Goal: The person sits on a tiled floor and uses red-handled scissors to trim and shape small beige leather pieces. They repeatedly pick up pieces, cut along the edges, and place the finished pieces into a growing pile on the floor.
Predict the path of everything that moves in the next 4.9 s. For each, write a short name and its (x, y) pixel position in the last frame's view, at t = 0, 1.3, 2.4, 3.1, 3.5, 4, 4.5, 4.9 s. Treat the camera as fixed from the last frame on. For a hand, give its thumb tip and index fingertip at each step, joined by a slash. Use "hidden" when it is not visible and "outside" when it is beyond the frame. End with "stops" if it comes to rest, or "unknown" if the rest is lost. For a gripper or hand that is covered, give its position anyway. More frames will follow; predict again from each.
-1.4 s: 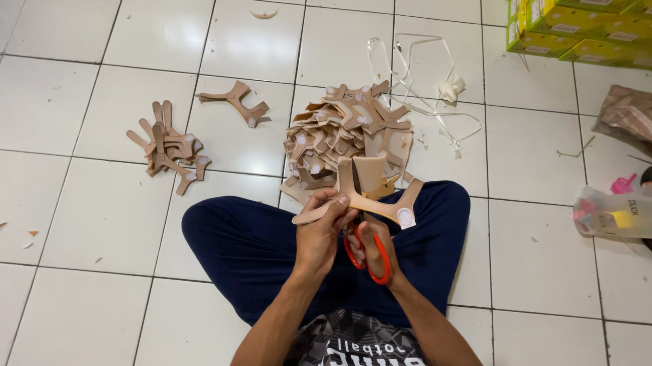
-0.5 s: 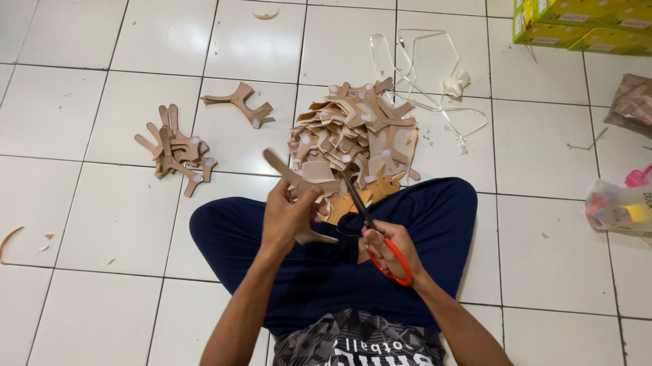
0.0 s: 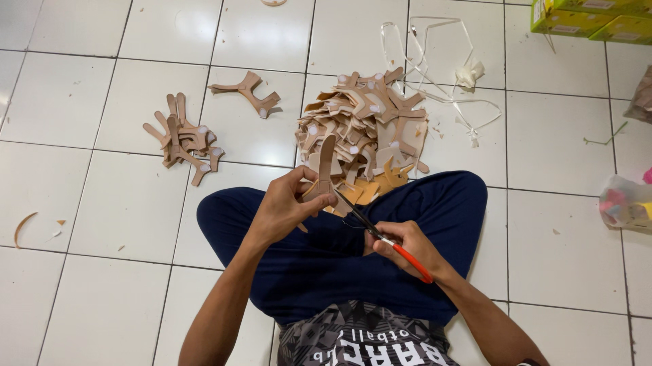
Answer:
red-handled scissors: (382, 237) (385, 222) (384, 173) (377, 175) (388, 172) (407, 130) (428, 131) (391, 161)
branched beige leather strap piece: (321, 185) (255, 93) (247, 90) stops
beige leather piece with wide backing panel: hidden hidden hidden hidden (374, 120) (377, 124) (338, 104) (358, 166)
left hand: (335, 199)/(324, 189) (248, 84)/(229, 78) (356, 96)/(367, 79) (362, 102)/(375, 88) (370, 103)/(383, 96) (376, 112)/(383, 108) (326, 96)/(327, 80) (348, 151)/(345, 150)
right hand: (376, 248)/(375, 250) (385, 216)/(374, 233) (384, 159)/(369, 172) (380, 162)/(362, 173) (389, 157)/(374, 166) (401, 125)/(415, 116) (418, 114)/(435, 119) (373, 159)/(377, 154)

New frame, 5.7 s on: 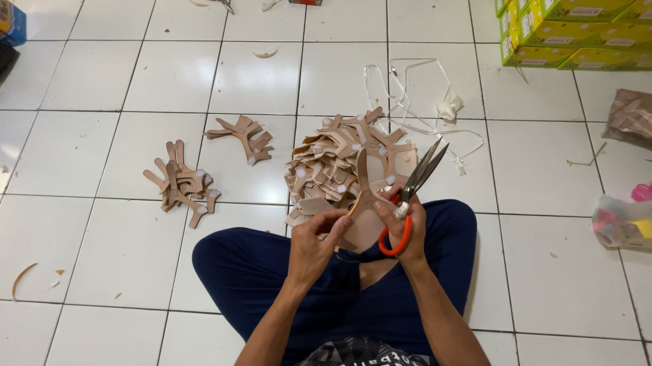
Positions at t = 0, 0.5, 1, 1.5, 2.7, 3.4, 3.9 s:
red-handled scissors: (405, 202) (397, 209) (380, 241) (384, 270) (386, 242) (408, 217) (374, 246)
beige leather piece with wide backing panel: (363, 211) (359, 236) (325, 216) (325, 234) (353, 268) (361, 222) (340, 234)
left hand: (347, 221)/(346, 211) (353, 230)/(356, 234) (334, 219)/(329, 217) (329, 235)/(326, 230) (348, 243)/(345, 239) (336, 235)/(335, 223) (327, 232)/(327, 219)
right hand: (378, 204)/(386, 196) (373, 222)/(379, 207) (362, 247)/(365, 230) (383, 276)/(370, 281) (364, 249)/(368, 234) (384, 216)/(392, 209) (360, 259)/(377, 231)

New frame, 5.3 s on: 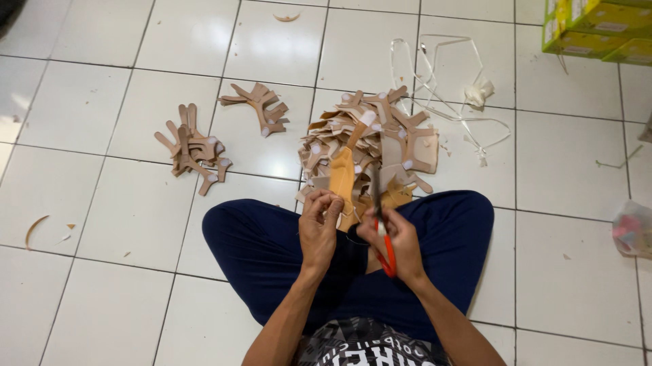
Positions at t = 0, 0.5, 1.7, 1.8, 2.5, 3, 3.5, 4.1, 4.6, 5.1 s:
red-handled scissors: (380, 224) (375, 261) (407, 161) (410, 161) (376, 238) (379, 240) (382, 219) (367, 240) (372, 240) (370, 229)
beige leather piece with wide backing panel: (343, 178) (326, 172) (376, 191) (379, 195) (334, 218) (335, 222) (359, 196) (300, 172) (300, 175) (324, 185)
left hand: (341, 200)/(344, 200) (332, 202)/(333, 201) (373, 172)/(376, 169) (371, 176)/(375, 174) (329, 189)/(332, 187) (333, 196)/(332, 195) (351, 203)/(350, 194) (324, 186)/(321, 179) (326, 187)/(327, 184) (343, 198)/(346, 195)
right hand: (363, 229)/(366, 221) (385, 246)/(363, 269) (383, 170)/(391, 163) (383, 170)/(390, 162) (385, 235)/(367, 248) (385, 236)/(369, 251) (365, 209)/(378, 193) (365, 241)/(353, 246) (368, 245)/(360, 250) (372, 228)/(358, 240)

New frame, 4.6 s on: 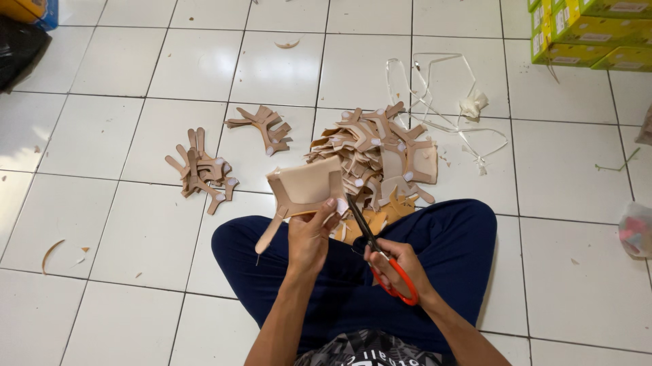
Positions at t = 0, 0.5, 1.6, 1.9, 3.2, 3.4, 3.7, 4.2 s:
red-handled scissors: (378, 251) (376, 240) (379, 260) (379, 259) (380, 267) stops
beige leather piece with wide backing panel: (305, 190) (328, 199) (350, 186) (354, 191) (347, 186) (350, 187) (349, 186) (359, 198)
left hand: (330, 201)/(331, 197) (347, 210)/(350, 208) (329, 209)/(328, 181) (335, 211)/(333, 184) (332, 213)/(331, 194) (337, 217)/(335, 198) (340, 219)/(332, 198) (342, 208)/(337, 190)
right hand: (374, 256)/(367, 262) (377, 239)/(364, 252) (371, 264)/(367, 268) (372, 266)/(371, 273) (373, 269)/(371, 277) (371, 269)/(373, 280) (372, 267)/(370, 274) (373, 262)/(374, 278)

